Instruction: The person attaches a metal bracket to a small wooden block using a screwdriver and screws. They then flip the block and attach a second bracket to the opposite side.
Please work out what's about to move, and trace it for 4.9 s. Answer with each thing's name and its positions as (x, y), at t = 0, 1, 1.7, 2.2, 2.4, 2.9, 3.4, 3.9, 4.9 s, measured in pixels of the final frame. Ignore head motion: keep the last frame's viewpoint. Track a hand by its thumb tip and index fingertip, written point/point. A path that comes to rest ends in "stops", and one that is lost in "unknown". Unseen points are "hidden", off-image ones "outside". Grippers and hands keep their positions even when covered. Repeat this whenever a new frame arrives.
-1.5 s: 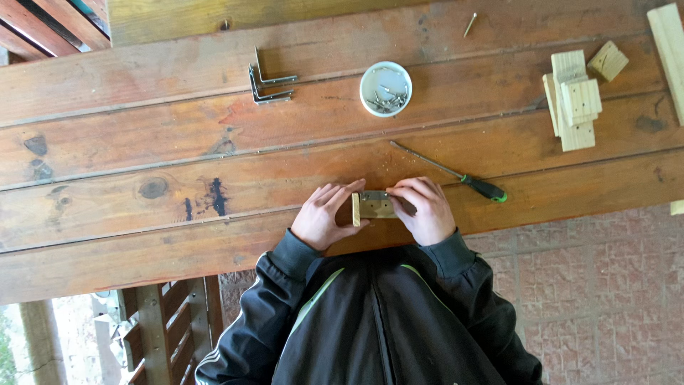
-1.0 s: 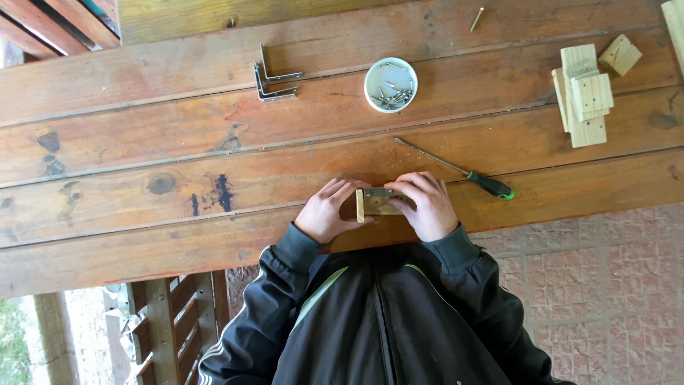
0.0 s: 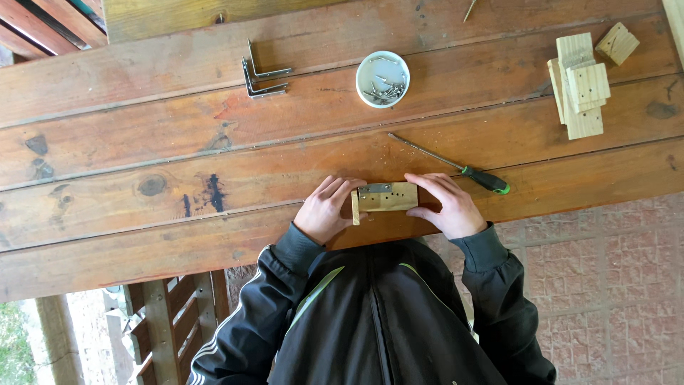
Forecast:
screwdriver with black and green handle: (457, 167) (457, 167) (457, 167) (457, 167) (457, 167) (458, 166) (470, 171) (472, 193) (444, 193)
right hand: (408, 212)/(408, 178) (404, 201)/(402, 168) (403, 203)/(400, 178) (451, 193)/(456, 179) (479, 187)/(497, 166) (479, 190)/(494, 171) (497, 195)/(516, 177) (512, 197)/(531, 177) (476, 193)/(496, 176)

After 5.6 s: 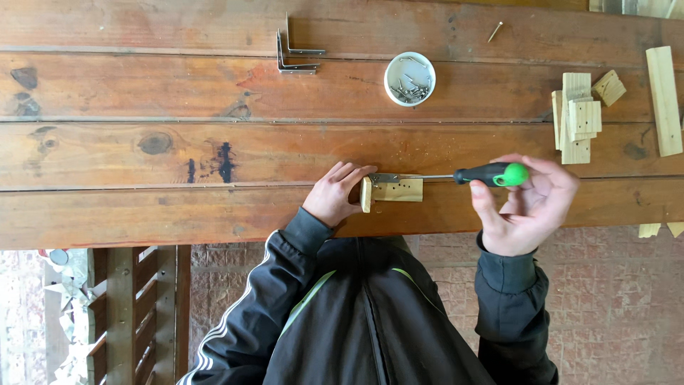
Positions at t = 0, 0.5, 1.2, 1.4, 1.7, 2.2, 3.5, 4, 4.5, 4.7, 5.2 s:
right hand: (473, 182)/(530, 164) (471, 183)/(514, 161) (477, 184)/(516, 165) (475, 185)/(514, 164) (480, 190)/(515, 166) (484, 191)/(516, 170) (472, 190)/(513, 170) (484, 189)/(502, 167) (479, 193)/(497, 167) (469, 186)/(498, 170) (470, 190)/(502, 174)

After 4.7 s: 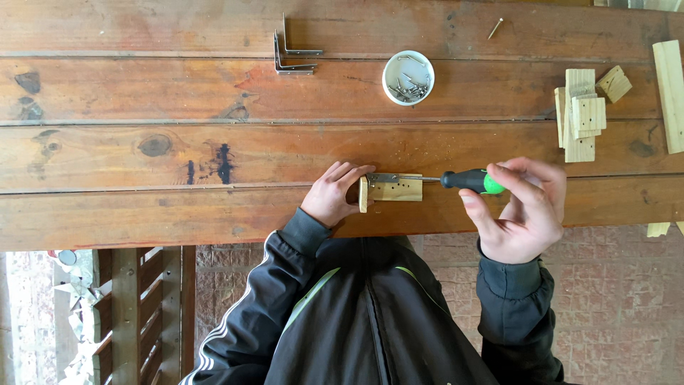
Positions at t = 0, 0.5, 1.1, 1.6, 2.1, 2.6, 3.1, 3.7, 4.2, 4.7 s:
right hand: (465, 186)/(494, 170) (467, 190)/(498, 174) (467, 196)/(496, 179) (477, 198)/(490, 182) (470, 191)/(494, 177) (473, 189)/(505, 173) (478, 189)/(501, 173) (468, 188)/(499, 172) (477, 193)/(512, 180) (481, 193)/(511, 183)

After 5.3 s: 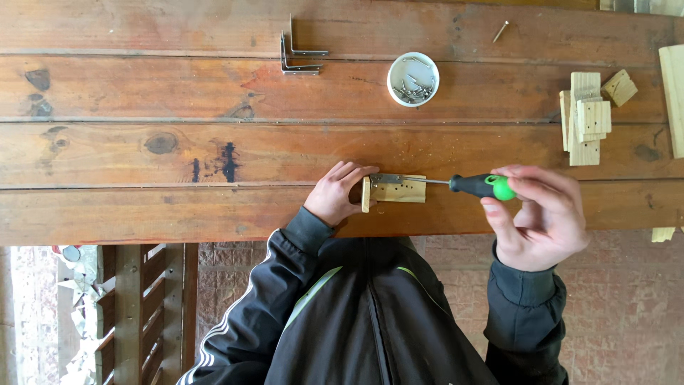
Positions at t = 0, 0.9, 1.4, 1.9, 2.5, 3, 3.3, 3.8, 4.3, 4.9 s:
screwdriver with black and green handle: (456, 183) (451, 182) (455, 183) (450, 181) (462, 176) (472, 169) stops
right hand: (489, 195)/(514, 182) (490, 195)/(494, 179) (484, 202)/(494, 183) (479, 191)/(502, 176) (501, 181)/(517, 165) (524, 168)/(533, 156) (505, 170)/(540, 153) (507, 165)/(541, 141) (518, 168)/(519, 147) (497, 166)/(534, 145)

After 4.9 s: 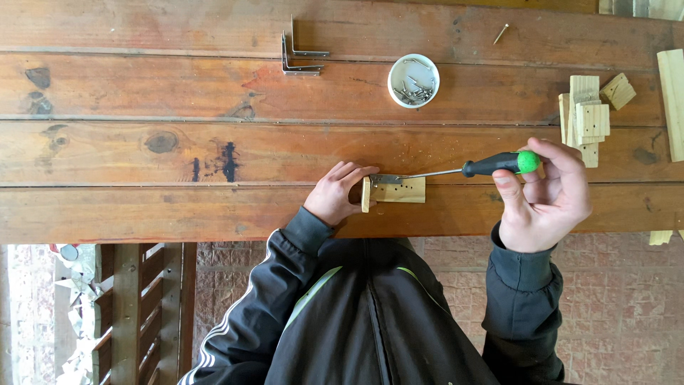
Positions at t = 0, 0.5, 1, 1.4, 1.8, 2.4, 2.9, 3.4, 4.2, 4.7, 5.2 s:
screwdriver with black and green handle: (468, 169) (469, 166) (466, 171) (471, 167) (480, 164) (466, 167) (465, 164) (464, 168) (481, 163) (474, 164) (464, 169)
right hand: (497, 167)/(534, 147) (503, 165)/(529, 144) (496, 170)/(526, 152) (507, 163)/(533, 145) (522, 162)/(546, 140) (510, 169)/(519, 140) (502, 167)/(526, 140) (503, 170)/(517, 148) (528, 161)/(543, 136) (523, 166)/(528, 147) (494, 169)/(532, 145)

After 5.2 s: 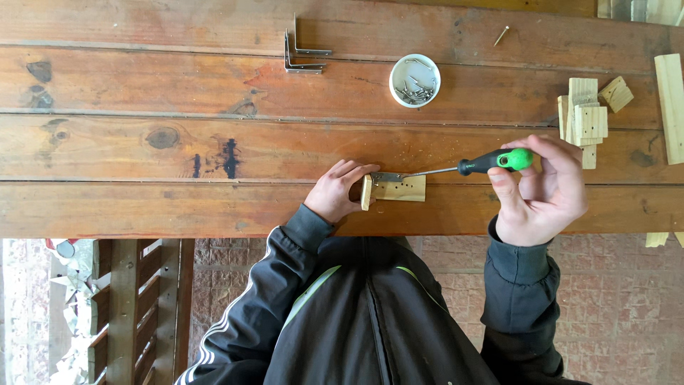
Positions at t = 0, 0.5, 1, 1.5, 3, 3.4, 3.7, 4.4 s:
right hand: (494, 167)/(532, 145) (507, 167)/(518, 149) (487, 169)/(524, 153) (493, 169)/(518, 152) (489, 169)/(522, 136) (493, 172)/(525, 142) stops

